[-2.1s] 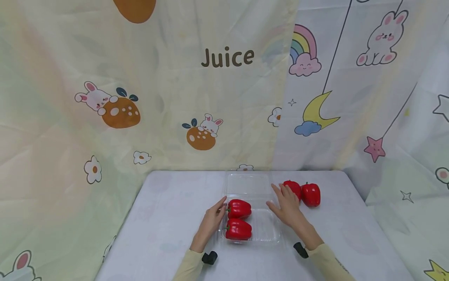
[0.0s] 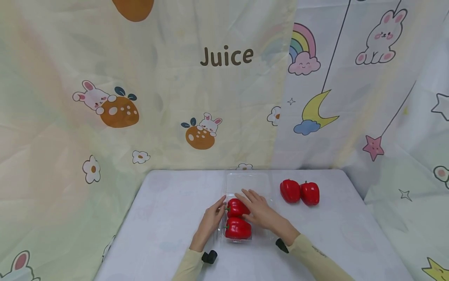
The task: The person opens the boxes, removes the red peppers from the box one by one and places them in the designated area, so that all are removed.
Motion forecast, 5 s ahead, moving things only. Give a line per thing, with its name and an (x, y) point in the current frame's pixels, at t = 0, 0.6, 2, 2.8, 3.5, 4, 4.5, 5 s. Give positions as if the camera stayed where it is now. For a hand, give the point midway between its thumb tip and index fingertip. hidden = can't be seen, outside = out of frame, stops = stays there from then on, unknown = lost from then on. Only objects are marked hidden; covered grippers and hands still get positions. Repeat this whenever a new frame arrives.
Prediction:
right hand: (241, 209) (238, 213) (236, 217) (236, 217) (236, 216) stops

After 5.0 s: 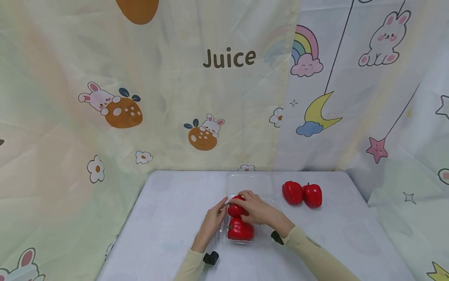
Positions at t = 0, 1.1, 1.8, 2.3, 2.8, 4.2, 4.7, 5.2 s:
red bell pepper: (239, 206) (242, 206) (245, 204) (248, 203) (252, 202) (260, 201) (262, 202) (265, 201)
right hand: (238, 213) (241, 210) (244, 209) (247, 208) (251, 207) (259, 205) (262, 205) (265, 204)

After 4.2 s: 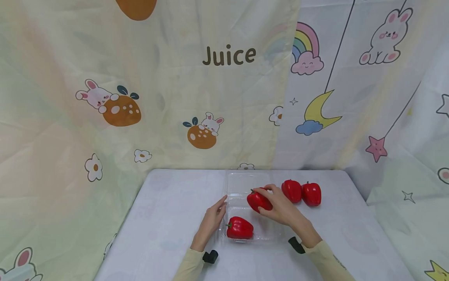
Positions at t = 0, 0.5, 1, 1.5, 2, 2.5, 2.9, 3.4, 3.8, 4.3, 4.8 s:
red bell pepper: (260, 200) (262, 201) (265, 200) (267, 199) (269, 199) (271, 200) (275, 200) (279, 199) (284, 200) (288, 201) (292, 203)
right hand: (259, 204) (262, 204) (265, 203) (268, 202) (270, 202) (273, 203) (276, 203) (281, 202) (285, 202) (291, 202) (295, 203)

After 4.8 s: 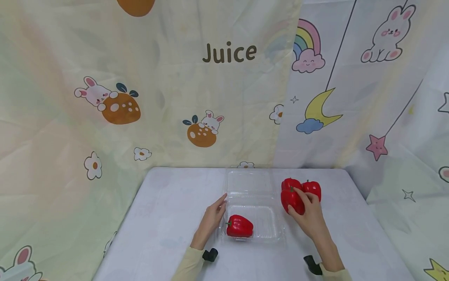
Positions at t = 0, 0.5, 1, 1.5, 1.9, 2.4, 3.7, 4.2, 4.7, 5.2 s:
red bell pepper: (293, 201) (295, 205) (296, 207) (298, 209) stops
right hand: (295, 202) (297, 206) (299, 209) (298, 211) (297, 210) (299, 209) (299, 209) (299, 210) (300, 209) (295, 207)

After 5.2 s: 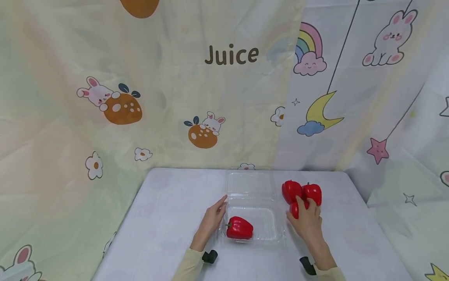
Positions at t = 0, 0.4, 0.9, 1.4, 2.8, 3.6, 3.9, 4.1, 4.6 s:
right hand: (296, 210) (290, 210) (284, 210) (276, 213) (255, 222) (235, 232) (235, 235) stops

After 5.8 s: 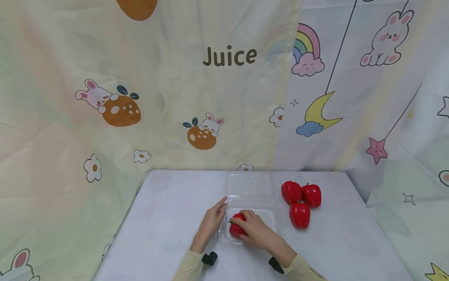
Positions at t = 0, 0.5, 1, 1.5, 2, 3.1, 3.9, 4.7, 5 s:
red bell pepper: (240, 225) (240, 223) (241, 222) (242, 221) (246, 221) (255, 219) (261, 219) (265, 219) (267, 220)
right hand: (237, 233) (237, 231) (238, 230) (239, 230) (243, 229) (252, 226) (258, 225) (264, 224) (265, 224)

